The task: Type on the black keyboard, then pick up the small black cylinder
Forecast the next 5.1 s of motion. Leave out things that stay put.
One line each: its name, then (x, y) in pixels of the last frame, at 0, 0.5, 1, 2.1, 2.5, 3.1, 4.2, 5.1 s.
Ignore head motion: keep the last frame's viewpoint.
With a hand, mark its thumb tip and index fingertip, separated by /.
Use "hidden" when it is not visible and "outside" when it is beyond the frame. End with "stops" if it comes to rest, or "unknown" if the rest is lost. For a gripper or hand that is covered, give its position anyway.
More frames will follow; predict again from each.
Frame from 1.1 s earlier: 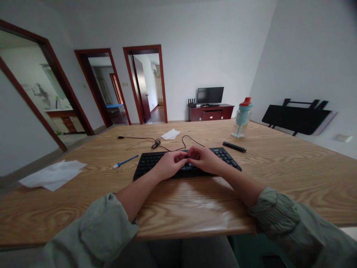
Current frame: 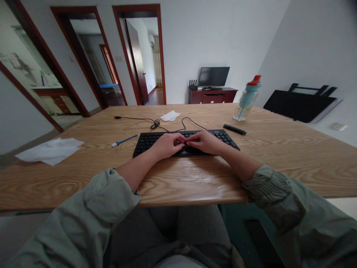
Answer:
left hand: (184, 146)/(186, 143) (184, 145)/(184, 143) (183, 146)/(184, 145) (179, 143)/(180, 142) (180, 145)/(182, 144) (181, 147)/(185, 146) (184, 151)/(183, 150) (169, 139)/(168, 131)
right hand: (187, 144)/(183, 144) (186, 144)/(184, 145) (188, 147)/(186, 145) (188, 144)/(185, 145) (189, 145)/(186, 146) (189, 145)/(187, 145) (187, 149)/(186, 149) (185, 145)/(182, 134)

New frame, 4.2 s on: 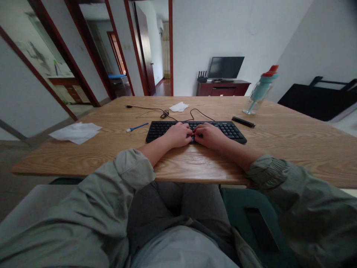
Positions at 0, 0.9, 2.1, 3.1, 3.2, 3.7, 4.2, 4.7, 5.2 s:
small blue brush with white bristles: (137, 127) (137, 127) hidden (137, 121) (138, 120) (144, 123) (144, 118) stops
small black cylinder: (243, 122) (243, 122) (238, 123) (237, 112) (237, 112) (239, 111) stops
left hand: (191, 140)/(190, 140) (177, 129)/(175, 122) (150, 123)/(149, 121) (139, 126)/(138, 126) (139, 123)/(139, 123) (147, 125)/(147, 124) (148, 120)/(149, 120) stops
right hand: (194, 139)/(193, 139) (193, 135)/(190, 125) (236, 126)/(237, 127) (233, 116)/(236, 119) (233, 116)/(237, 119) (234, 115)/(237, 117) (235, 111)/(234, 116) (236, 110)/(235, 115) (233, 113)/(234, 116)

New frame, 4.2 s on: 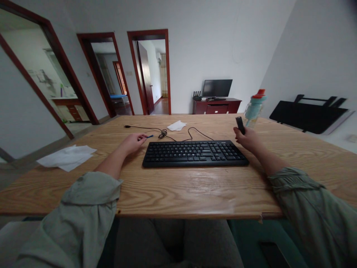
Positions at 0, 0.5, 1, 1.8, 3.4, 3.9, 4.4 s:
small blue brush with white bristles: (143, 138) (143, 138) (144, 138) (143, 138) hidden (123, 143) (123, 143)
small black cylinder: (241, 127) (242, 126) (239, 127) (238, 128) (235, 135) (232, 136) (232, 137)
left hand: (147, 139)/(148, 138) (148, 140)/(148, 139) (148, 140)/(149, 139) (148, 140)/(148, 138) (130, 136)/(128, 134) unknown
right hand: (234, 129)/(234, 133) (236, 128)/(235, 132) (233, 130)/(235, 133) (233, 131)/(235, 134) (230, 138)/(233, 140) (227, 139)/(229, 143) (227, 140)/(229, 143)

